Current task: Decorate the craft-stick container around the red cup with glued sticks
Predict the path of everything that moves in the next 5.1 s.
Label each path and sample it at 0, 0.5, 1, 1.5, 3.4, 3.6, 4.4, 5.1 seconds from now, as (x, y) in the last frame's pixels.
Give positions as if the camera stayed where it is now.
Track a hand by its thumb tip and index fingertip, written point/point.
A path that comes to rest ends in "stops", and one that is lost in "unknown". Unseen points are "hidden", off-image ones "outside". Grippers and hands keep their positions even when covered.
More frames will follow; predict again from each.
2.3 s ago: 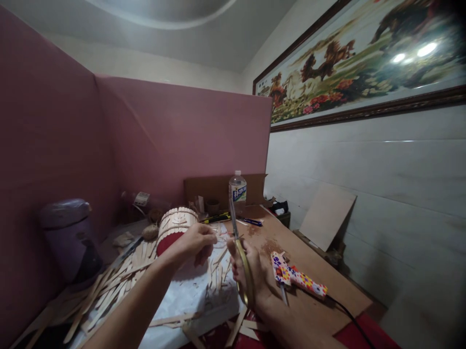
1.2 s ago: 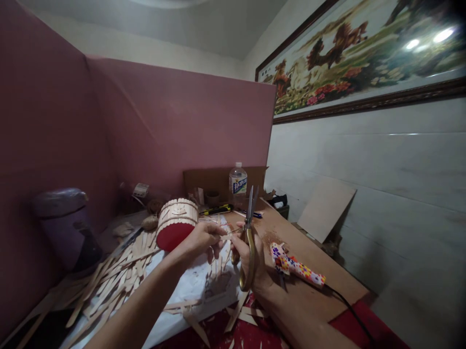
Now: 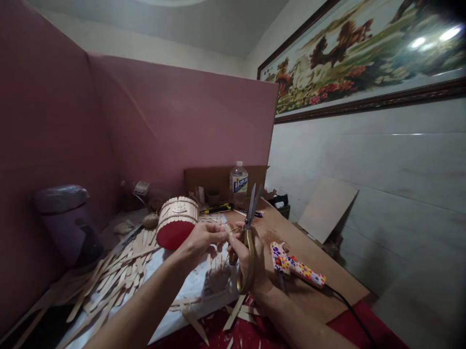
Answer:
gold-handled scissors: (247, 229) (226, 237) (225, 238) (224, 239) hidden (223, 239) (230, 234) (239, 232)
small cut piece of craft stick: (230, 234) (209, 204) (214, 212) (213, 214) (216, 218) (216, 218) (216, 225) (221, 240)
left hand: (232, 232)/(225, 239) (216, 209)/(210, 213) (221, 211)/(213, 219) (219, 210)/(213, 221) (221, 217)/(213, 225) (221, 218)/(214, 225) (219, 222)/(213, 225) (221, 242)/(221, 240)
right hand: (229, 233)/(236, 226) (225, 239)/(217, 245) (226, 241)/(216, 250) (224, 242)/(218, 249) unknown

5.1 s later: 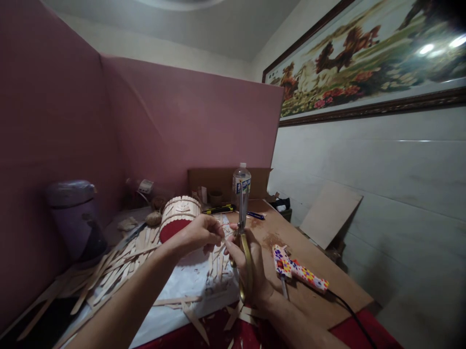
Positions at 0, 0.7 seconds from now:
small cut piece of craft stick: (224, 239) (231, 231)
left hand: (224, 241)/(224, 239) (236, 236)/(230, 241)
right hand: (226, 238)/(230, 234) (233, 236)/(238, 226)

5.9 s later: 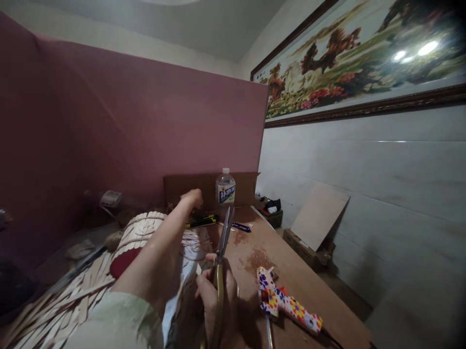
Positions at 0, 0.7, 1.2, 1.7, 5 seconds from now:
gold-handled scissors: (219, 262) (224, 267) (207, 281) (203, 282) hidden
small cut piece of craft stick: (199, 269) (202, 281) (181, 298) (176, 302) (144, 219)
left hand: (208, 197)/(204, 193) (196, 265)/(196, 262) (184, 290)/(183, 293) (180, 294)/(174, 302) (142, 223)/(144, 221)
right hand: (200, 274)/(205, 258) (204, 277)/(212, 260) (182, 300)/(193, 275) (179, 302)/(189, 273) unknown

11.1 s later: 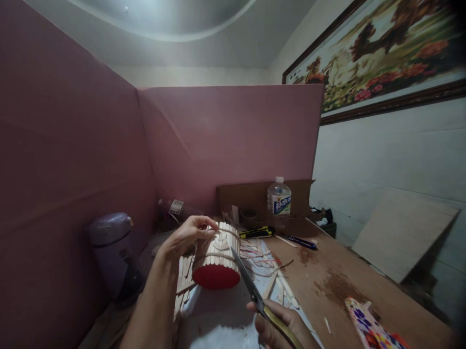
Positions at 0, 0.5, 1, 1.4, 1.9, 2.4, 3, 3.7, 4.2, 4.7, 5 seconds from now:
gold-handled scissors: hidden hidden (261, 305) (269, 299) (320, 297) (317, 293) (315, 296) (286, 340) stops
small cut piece of craft stick: (217, 233) (218, 234) (217, 233) (232, 221) (294, 300) (287, 306) (286, 309) (251, 286) stops
red cup covered in craft sticks: (217, 256) (217, 256) (217, 256) (234, 263) stops
left hand: (216, 234)/(218, 230) (219, 234)/(219, 232) (217, 232)/(215, 229) (235, 220)/(228, 213) (306, 309)/(287, 285) (297, 313)/(278, 308) (289, 308)/(282, 317) (258, 287)/(250, 296) (256, 286)/(248, 294) (256, 284)/(249, 293) (259, 288)/(250, 298)

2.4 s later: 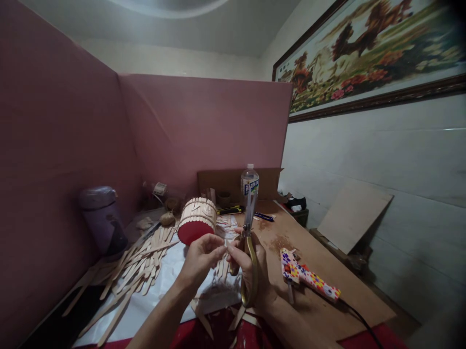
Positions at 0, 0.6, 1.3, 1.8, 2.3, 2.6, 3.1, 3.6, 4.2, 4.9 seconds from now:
gold-handled scissors: (247, 236) (243, 236) (217, 256) (217, 256) stops
small cut piece of craft stick: (226, 244) (224, 244) (202, 232) stops
left hand: (230, 245)/(223, 248) (225, 243)/(223, 251) (206, 231)/(202, 239) (206, 231)/(202, 238) (205, 229)/(202, 238) (206, 231)/(202, 240) stops
right hand: (228, 242)/(235, 233) (225, 243)/(229, 233) (219, 263)/(207, 269) (220, 262)/(213, 269) (221, 264)/(213, 276) (220, 263)/(215, 275) (221, 264)/(213, 272) (219, 265)/(214, 271) (216, 265)/(213, 272) (207, 273)/(215, 273)

